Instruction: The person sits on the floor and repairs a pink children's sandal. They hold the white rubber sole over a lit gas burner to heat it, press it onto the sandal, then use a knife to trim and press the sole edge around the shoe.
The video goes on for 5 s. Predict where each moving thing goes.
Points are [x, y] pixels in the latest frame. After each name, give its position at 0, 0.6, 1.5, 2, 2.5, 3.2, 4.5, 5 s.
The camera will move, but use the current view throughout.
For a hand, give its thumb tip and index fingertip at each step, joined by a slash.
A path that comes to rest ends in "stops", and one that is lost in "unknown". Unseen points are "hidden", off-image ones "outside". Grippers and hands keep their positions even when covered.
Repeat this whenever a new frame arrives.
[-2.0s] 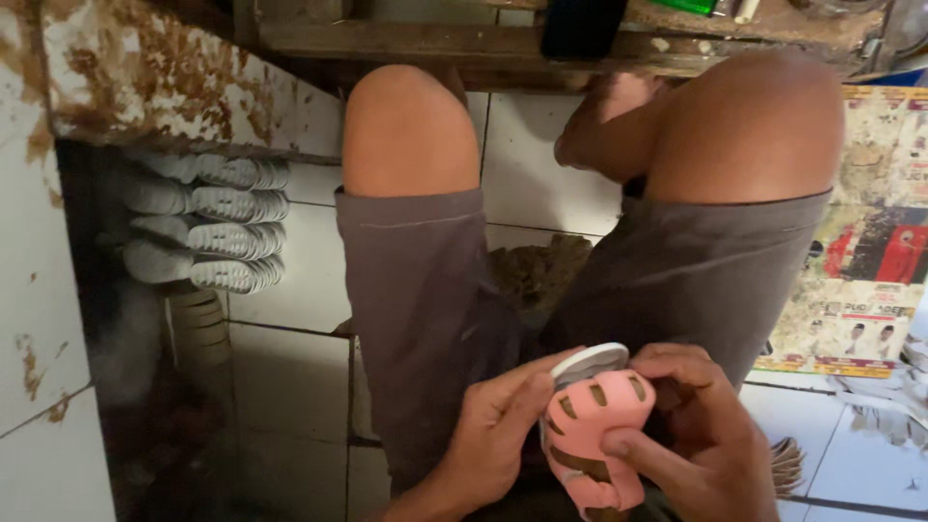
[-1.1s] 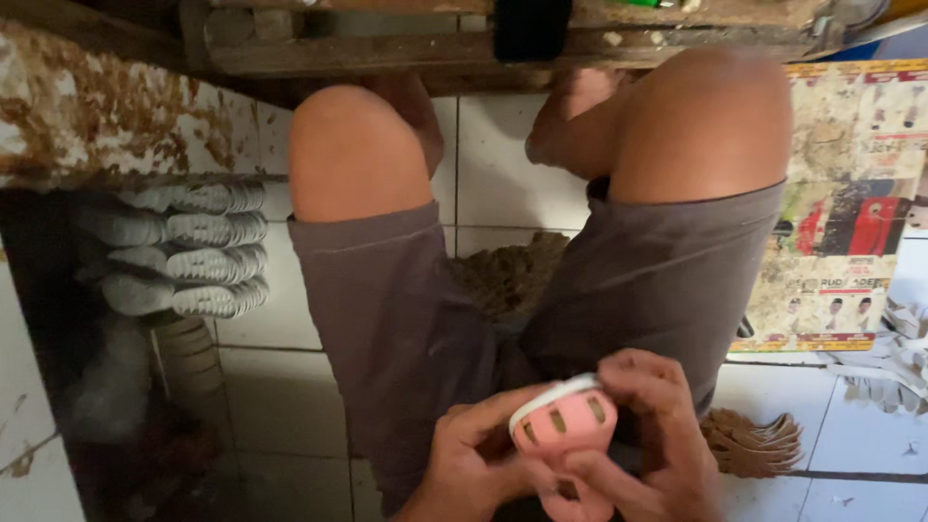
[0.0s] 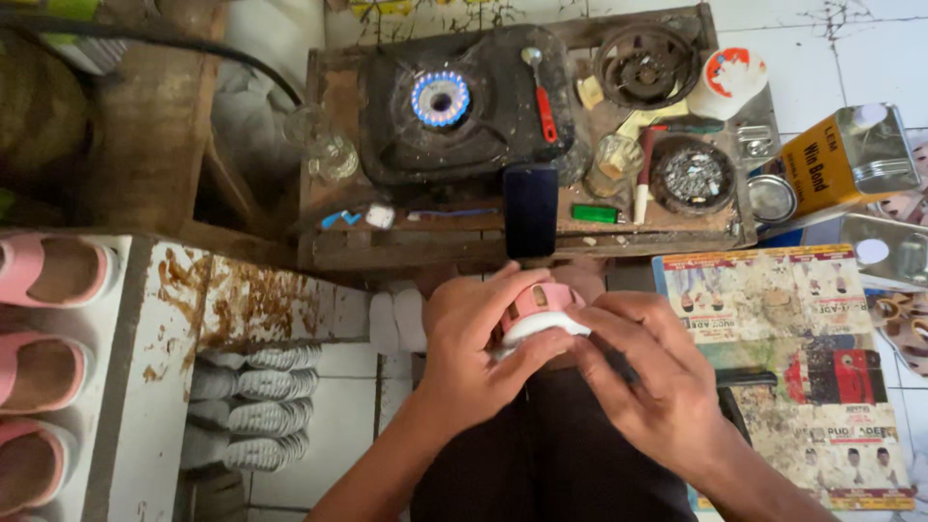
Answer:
pink children's sandal with white sole: [538, 319] [542, 367] [534, 496] [540, 493] [589, 503] [557, 453] [549, 443] [581, 466]
black metal cobbler's tool with handle: [732, 391] [732, 391] [732, 391] [732, 391] [726, 393] [701, 408] outside [768, 506]
left hand: [564, 346]/[542, 282] [573, 394]/[547, 331] [498, 480]/[524, 408] [532, 502]/[536, 413] outside [543, 449]/[561, 389] [501, 397]/[530, 364] [500, 417]/[561, 410]
right hand: [578, 343]/[580, 305] [601, 399]/[579, 377] [604, 477]/[581, 423] [596, 499]/[582, 440] [688, 394]/[710, 341] [631, 424]/[599, 406] outside/[638, 498] [738, 508]/[673, 462]

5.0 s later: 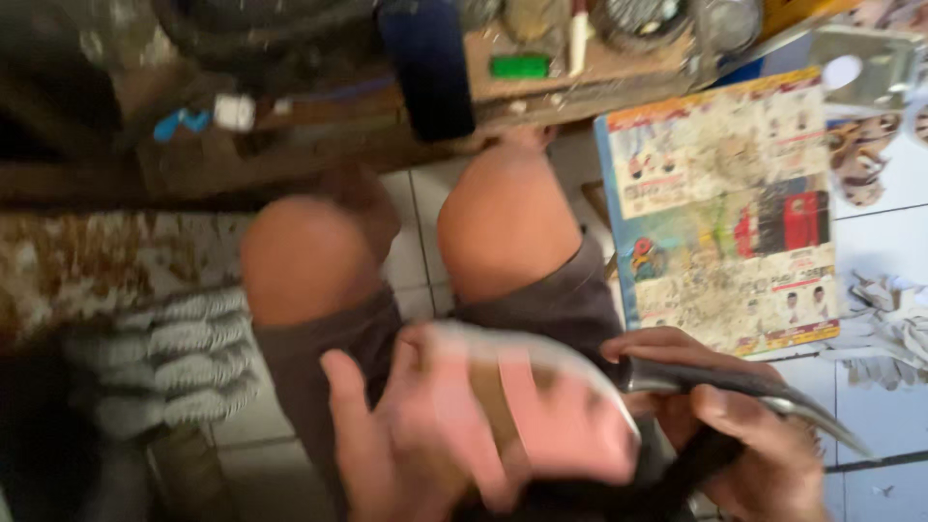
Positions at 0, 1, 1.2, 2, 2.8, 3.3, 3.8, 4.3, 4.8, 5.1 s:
pink children's sandal with white sole: [510, 413] [504, 411] [493, 404] [489, 398] [483, 383] [491, 388] [497, 384] [500, 366] [522, 378] [521, 374]
black metal cobbler's tool with handle: [725, 399] [619, 306] [644, 332] [680, 411] [656, 402] [671, 393] [658, 352] [654, 312] [675, 282] [644, 281]
left hand: [398, 377]/[483, 343] [513, 411]/[518, 376] [474, 381]/[511, 344] [451, 341]/[485, 323] [468, 351]/[486, 322] [481, 369]/[500, 325] [504, 374]/[509, 332] [530, 391]/[515, 350] [558, 409]/[532, 352] [560, 401]/[534, 323]
right hand: [693, 409]/[623, 361] [602, 368]/[553, 357] [612, 401]/[572, 375] [635, 457]/[588, 423] [605, 438]/[578, 396] [622, 421]/[598, 382] [611, 393]/[580, 361] [616, 368]/[582, 343] [641, 359]/[595, 336] [613, 362]/[568, 336]

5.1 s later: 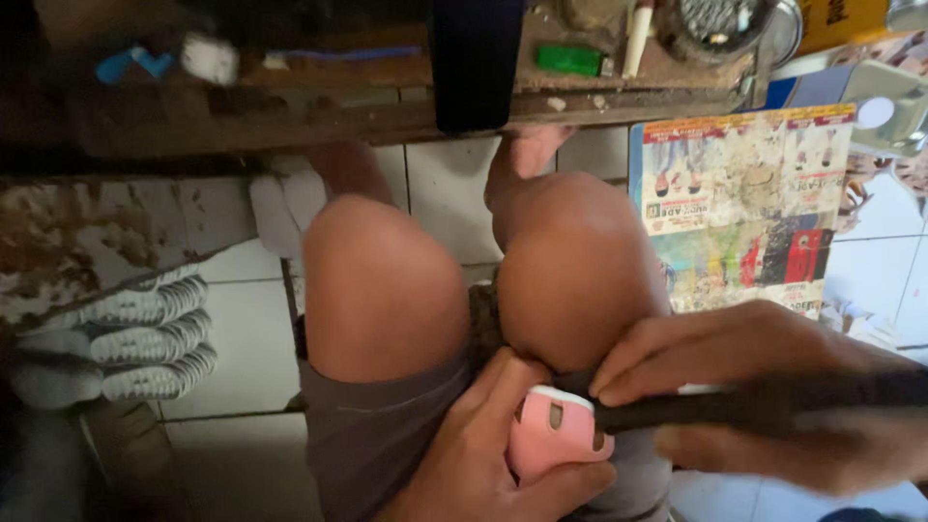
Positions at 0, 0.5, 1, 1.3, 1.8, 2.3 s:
pink children's sandal with white sole: [558, 438] [584, 493] [486, 362] [485, 362] [480, 359] [475, 349]
black metal cobbler's tool with handle: [761, 406] [788, 383] [713, 461] [723, 481] [720, 478] [675, 471]
left hand: [603, 478]/[573, 379] [594, 521]/[534, 378] [490, 346]/[411, 270] [504, 344]/[396, 274] [512, 325]/[435, 287] [509, 338]/[374, 265]
right hand: [678, 455]/[621, 411] [755, 384]/[677, 345] [693, 455]/[625, 370] [671, 459]/[627, 383] [659, 460]/[628, 377] [636, 462]/[600, 385]

